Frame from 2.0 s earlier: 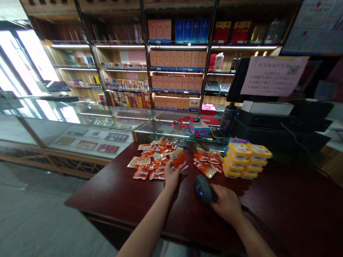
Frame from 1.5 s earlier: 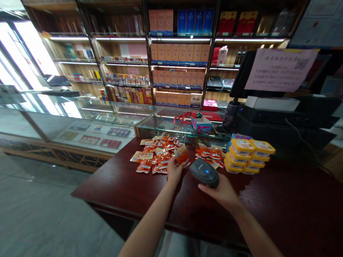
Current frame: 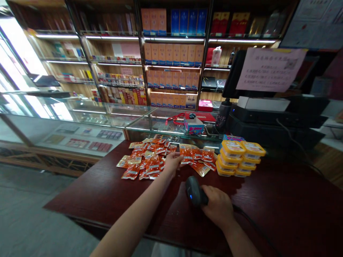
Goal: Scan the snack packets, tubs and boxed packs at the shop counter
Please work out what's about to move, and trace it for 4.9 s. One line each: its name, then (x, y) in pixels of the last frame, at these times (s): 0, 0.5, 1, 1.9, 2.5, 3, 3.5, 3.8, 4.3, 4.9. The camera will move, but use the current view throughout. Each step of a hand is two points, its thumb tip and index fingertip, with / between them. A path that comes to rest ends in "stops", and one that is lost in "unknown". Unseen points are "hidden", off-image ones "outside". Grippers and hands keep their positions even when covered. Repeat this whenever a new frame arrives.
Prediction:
black handheld barcode scanner: (195, 192) (196, 192) (196, 193) (196, 193) (198, 189) (199, 175) (198, 185) (197, 190) (198, 191) (199, 192)
orange snack packet: (186, 154) (197, 154) (195, 153) (195, 153) (195, 153) (195, 153) (195, 153) (195, 153) hidden hidden
orange snack packet: hidden hidden hidden (153, 140) (170, 156) (171, 158) (172, 158) (180, 153) (200, 151) (195, 152)
left hand: (185, 155)/(182, 156) (196, 154)/(198, 151) (165, 152)/(168, 151) (158, 139)/(161, 137) (171, 161)/(168, 158) (174, 166)/(171, 160) (174, 165)/(171, 159) (181, 156)/(177, 155) (200, 148)/(201, 148) (160, 148)/(152, 144)
right hand: (205, 201)/(201, 192) (206, 200)/(201, 192) (208, 202)/(201, 193) (208, 202)/(201, 192) (206, 199)/(202, 189) (191, 186)/(194, 181) unknown

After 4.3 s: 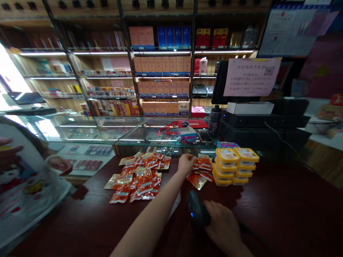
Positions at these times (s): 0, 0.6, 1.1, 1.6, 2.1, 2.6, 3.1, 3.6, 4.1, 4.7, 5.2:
black handheld barcode scanner: (197, 208) (198, 210) (197, 210) (217, 216) (207, 199) (199, 201) (200, 200) (197, 201) (198, 203) (199, 209) hidden
orange snack packet: hidden hidden (148, 155) (169, 172) (172, 176) (173, 177) (172, 177) (173, 178) (171, 172) (191, 163) (190, 164)
left hand: (195, 159)/(196, 159) (154, 163)/(144, 159) (152, 159)/(148, 157) (176, 176)/(170, 170) (177, 184)/(172, 176) (177, 184)/(172, 176) (177, 184)/(171, 176) (177, 186)/(172, 179) (174, 177)/(171, 175) (185, 159)/(186, 160) (149, 159)/(151, 159)
right hand: (210, 219)/(202, 209) (212, 220)/(203, 209) (212, 220)/(203, 209) (224, 229)/(224, 221) (201, 216)/(201, 201) (191, 216)/(191, 202) (193, 215)/(191, 202) (192, 216)/(190, 205) (205, 216)/(202, 207) (214, 221)/(203, 207) unknown

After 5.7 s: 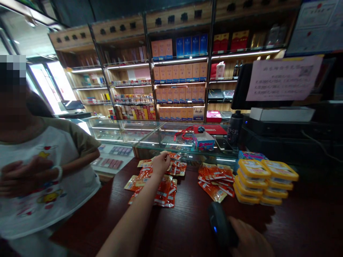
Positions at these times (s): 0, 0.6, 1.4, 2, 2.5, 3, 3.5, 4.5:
black handheld barcode scanner: hidden (223, 205) (213, 208) (219, 221) (222, 224) (224, 223) (224, 223) (220, 218)
orange snack packet: (168, 157) (183, 178) (184, 179) (203, 169) (216, 172) (210, 173) stops
orange snack packet: hidden hidden (164, 200) (164, 200) (164, 200) (164, 200) (168, 202) (181, 185)
left hand: (169, 156)/(170, 157) (186, 184)/(183, 177) (185, 184)/(183, 177) (201, 169)/(198, 168) (213, 171)/(214, 168) (170, 196)/(164, 188) (166, 202)/(159, 192) (185, 189)/(183, 182)

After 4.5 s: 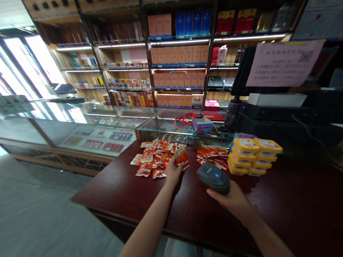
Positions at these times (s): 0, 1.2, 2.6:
black handheld barcode scanner: (214, 178) (223, 189) (223, 190)
orange snack packet: (182, 158) (211, 161) (212, 165)
left hand: (184, 163)/(182, 158) (210, 165)/(209, 165) (160, 145)/(158, 145)
right hand: (207, 190)/(207, 182) (234, 198)/(227, 187) (232, 198)/(226, 189)

